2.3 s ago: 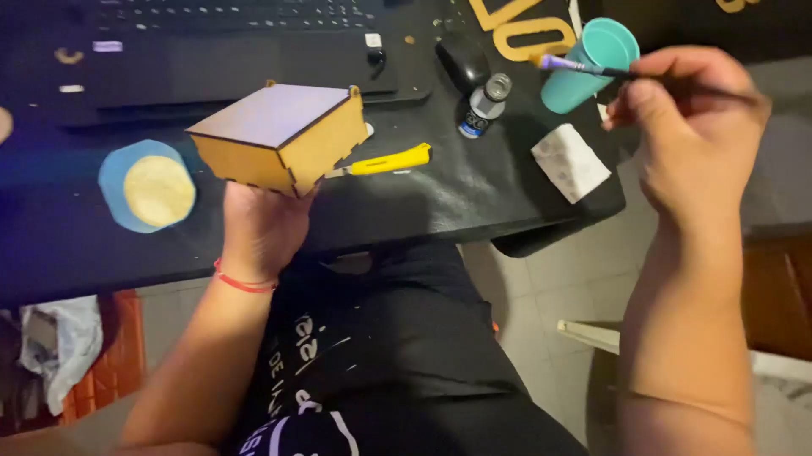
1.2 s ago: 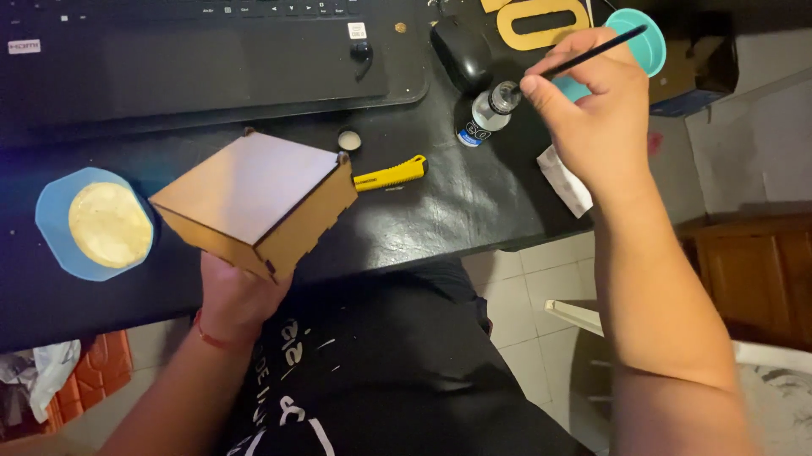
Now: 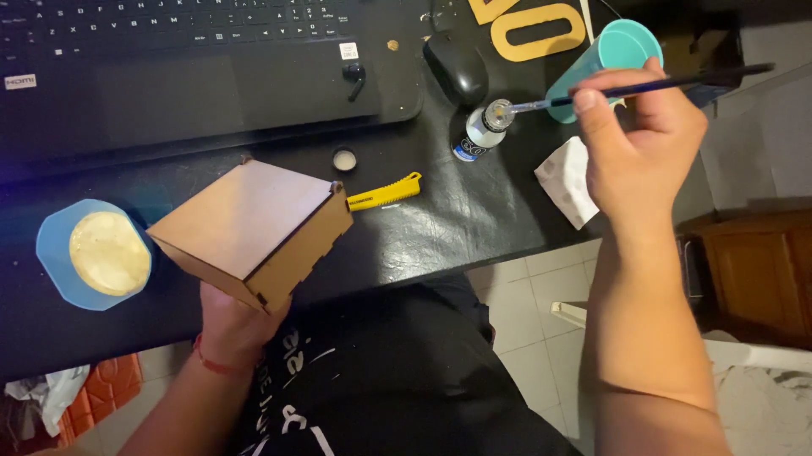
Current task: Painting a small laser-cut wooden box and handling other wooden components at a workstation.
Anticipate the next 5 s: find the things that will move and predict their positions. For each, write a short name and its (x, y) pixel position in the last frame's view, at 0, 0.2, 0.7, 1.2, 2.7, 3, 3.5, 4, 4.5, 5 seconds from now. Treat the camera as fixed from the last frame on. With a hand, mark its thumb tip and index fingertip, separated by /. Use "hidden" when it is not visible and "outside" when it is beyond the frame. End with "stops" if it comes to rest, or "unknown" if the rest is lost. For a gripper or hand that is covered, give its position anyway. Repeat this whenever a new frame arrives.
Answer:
small laser-cut wooden box: (251, 232) (251, 232) (259, 215) (245, 210) (230, 239) (209, 254) (201, 259) (209, 248) (208, 253) (227, 237)
black-handled paintbrush: (634, 89) (656, 93) (631, 121) (418, 185) (376, 379) (344, 429) (380, 369) outside (413, 339) (383, 412)
left hand: (278, 273)/(246, 208) (285, 275)/(249, 209) (273, 258)/(251, 201) (238, 274)/(242, 198) (196, 315)/(226, 208) (192, 333)/(208, 213) (190, 336)/(202, 217) (200, 329)/(206, 210) (182, 340)/(209, 205) (194, 319)/(227, 208)
right hand: (583, 86)/(582, 94) (616, 85)/(609, 94) (643, 113)/(631, 120) (432, 181)/(430, 177) (332, 377)/(370, 338) (305, 412)/(331, 395) (333, 349)/(375, 336) (285, 451)/(329, 421) (368, 324)/(405, 311) (348, 402)/(379, 376)

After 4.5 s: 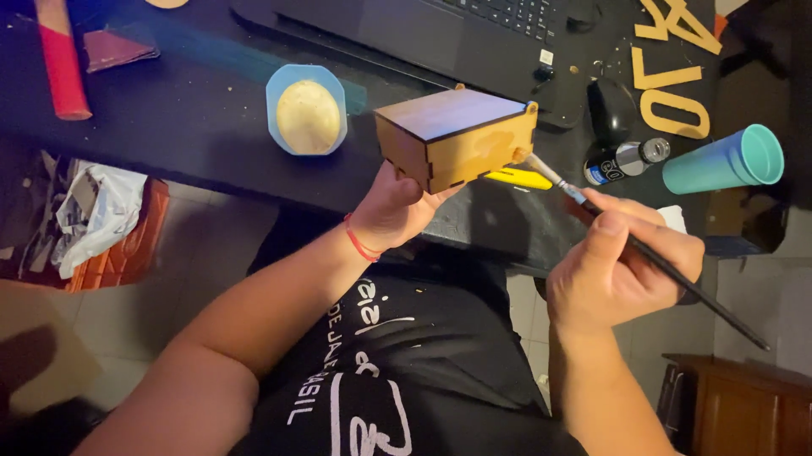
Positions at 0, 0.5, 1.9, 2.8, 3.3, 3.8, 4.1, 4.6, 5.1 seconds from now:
black-handled paintbrush: (637, 243) (620, 275) (547, 287) (622, 225) (591, 270) (587, 265) (624, 239) (687, 220) (681, 225)
left hand: (417, 186)/(452, 107) (410, 181)/(448, 119) (433, 180)/(439, 115) (437, 185)/(441, 111) (434, 190)/(439, 116) (436, 193)/(444, 135) (435, 197)/(450, 130) (419, 199)/(448, 125) (400, 185)/(454, 133)
right hand: (614, 215)/(622, 228) (599, 255)/(614, 253) (516, 259)/(542, 257) (595, 193)/(614, 203) (554, 245)/(580, 243) (555, 238)/(569, 241) (595, 214)/(610, 224) (673, 195)/(696, 203) (658, 218)/(694, 211)

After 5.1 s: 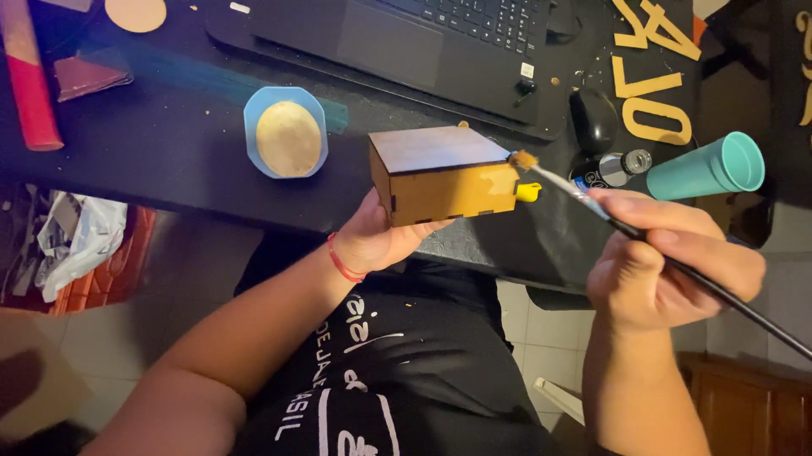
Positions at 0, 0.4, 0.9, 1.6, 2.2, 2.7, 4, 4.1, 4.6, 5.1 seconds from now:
small laser-cut wooden box: (441, 174) (444, 177) (449, 181) (452, 185) (457, 182) (453, 169) (443, 172) (444, 171) stops
black-handled paintbrush: (662, 256) (659, 272) (669, 257) (669, 268) (666, 266) (583, 332) (652, 242) (680, 240) (664, 242) (658, 259)
left hand: (382, 211)/(436, 155) (398, 213)/(441, 164) (404, 215)/(445, 166) (406, 207)/(448, 165) (395, 212)/(449, 165) (426, 199)/(448, 148) (399, 218)/(438, 146) (396, 216)/(439, 148) (416, 209)/(446, 159) (412, 195)/(446, 151)
right hand: (639, 249)/(675, 241) (632, 269)/(658, 264) (652, 258)/(681, 250) (644, 268)/(665, 267) (643, 261)/(662, 262) (550, 282)/(547, 255) (634, 223)/(655, 230) (669, 221)/(680, 225) (643, 228)/(660, 221) (636, 245)/(655, 238)

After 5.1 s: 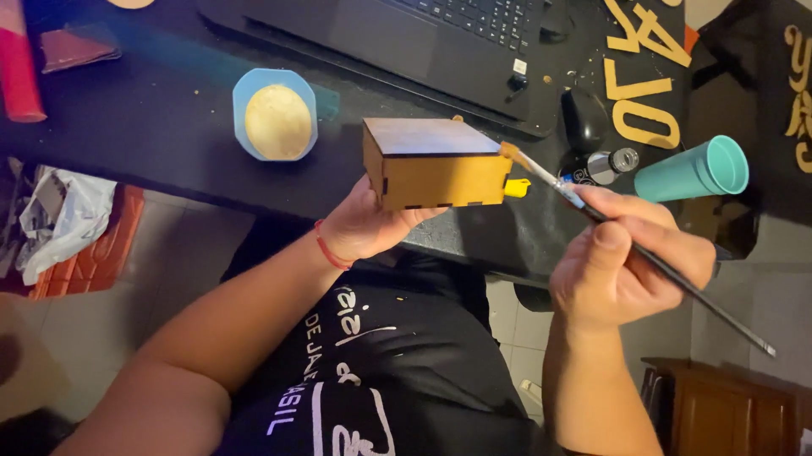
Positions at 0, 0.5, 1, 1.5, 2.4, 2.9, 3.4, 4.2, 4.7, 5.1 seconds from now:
small laser-cut wooden box: (435, 162) (435, 161) (435, 160) (431, 150) (422, 143) stops
black-handled paintbrush: (633, 246) (628, 291) (631, 297) (502, 331) (503, 327) (586, 265) (592, 241) (589, 227) (580, 249) (573, 257)
left hand: (397, 181)/(433, 140) (376, 188)/(431, 139) (373, 193)/(427, 139) (406, 175)/(427, 134) (405, 194)/(420, 141) (397, 197)/(411, 125) (395, 197)/(404, 123) (402, 195)/(404, 121) stops
right hand: (612, 231)/(632, 226) (589, 263)/(605, 259) (585, 267)/(587, 278) (470, 307)/(487, 296) (473, 297)/(495, 297) (563, 233)/(577, 242) (578, 214)/(592, 226) (576, 202)/(591, 206) (560, 226)/(576, 219) (555, 235)/(572, 234)

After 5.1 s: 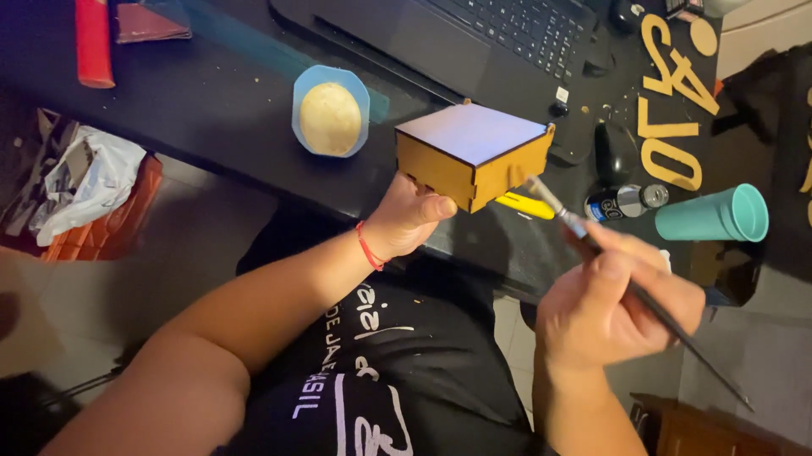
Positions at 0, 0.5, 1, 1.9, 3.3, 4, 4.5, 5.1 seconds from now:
small laser-cut wooden box: (472, 153) (474, 153) (472, 156) (558, 166) (524, 111) (464, 147) (443, 153) (427, 160)
black-handled paintbrush: (628, 281) (638, 267) (664, 228) (649, 278) (730, 321) (794, 219) (767, 196) (710, 194)
left hand: (453, 201)/(459, 131) (455, 202)/(462, 133) (445, 205)/(458, 128) (513, 185)/(528, 128) (444, 102)/(522, 101) (418, 144)/(467, 137) (405, 157)/(439, 133) (388, 158)/(419, 143)
right hand: (615, 258)/(627, 260) (624, 241)/(640, 249) (653, 207)/(659, 215) (588, 243)/(635, 201) (759, 318)/(711, 272) (788, 201)/(798, 213) (728, 186)/(741, 191) (675, 184)/(679, 187)

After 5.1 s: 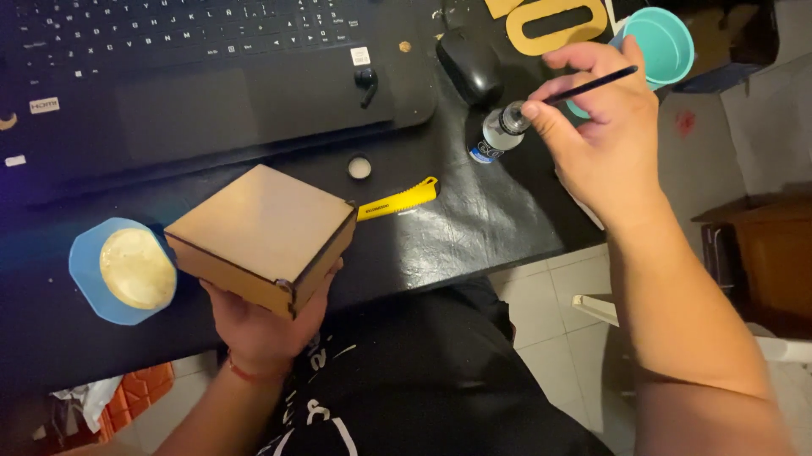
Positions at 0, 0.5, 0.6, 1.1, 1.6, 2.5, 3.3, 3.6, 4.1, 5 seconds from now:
small laser-cut wooden box: (263, 238) (265, 236) (263, 236) (263, 234) (267, 225) (331, 182) (309, 217) (296, 237) (306, 233) (307, 241)
black-handled paintbrush: (571, 92) (559, 98) (568, 98) (680, 79) (680, 88) (573, 187) (541, 369) outside outside outside
left hand: (207, 281)/(246, 223) (212, 280)/(255, 218) (211, 281)/(257, 221) (210, 280)/(257, 217) (219, 277)/(263, 212) (267, 221)/(318, 172) (269, 281)/(326, 195) (247, 308)/(313, 199) (240, 316)/(327, 191) (245, 342)/(304, 199)
right hand: (525, 104)/(533, 102) (518, 108)/(526, 108) (526, 107)/(534, 107) (629, 71)/(637, 82) (691, 66)/(680, 85) (616, 187)/(591, 175) (532, 375)/(556, 343) outside/(486, 430) outside outside

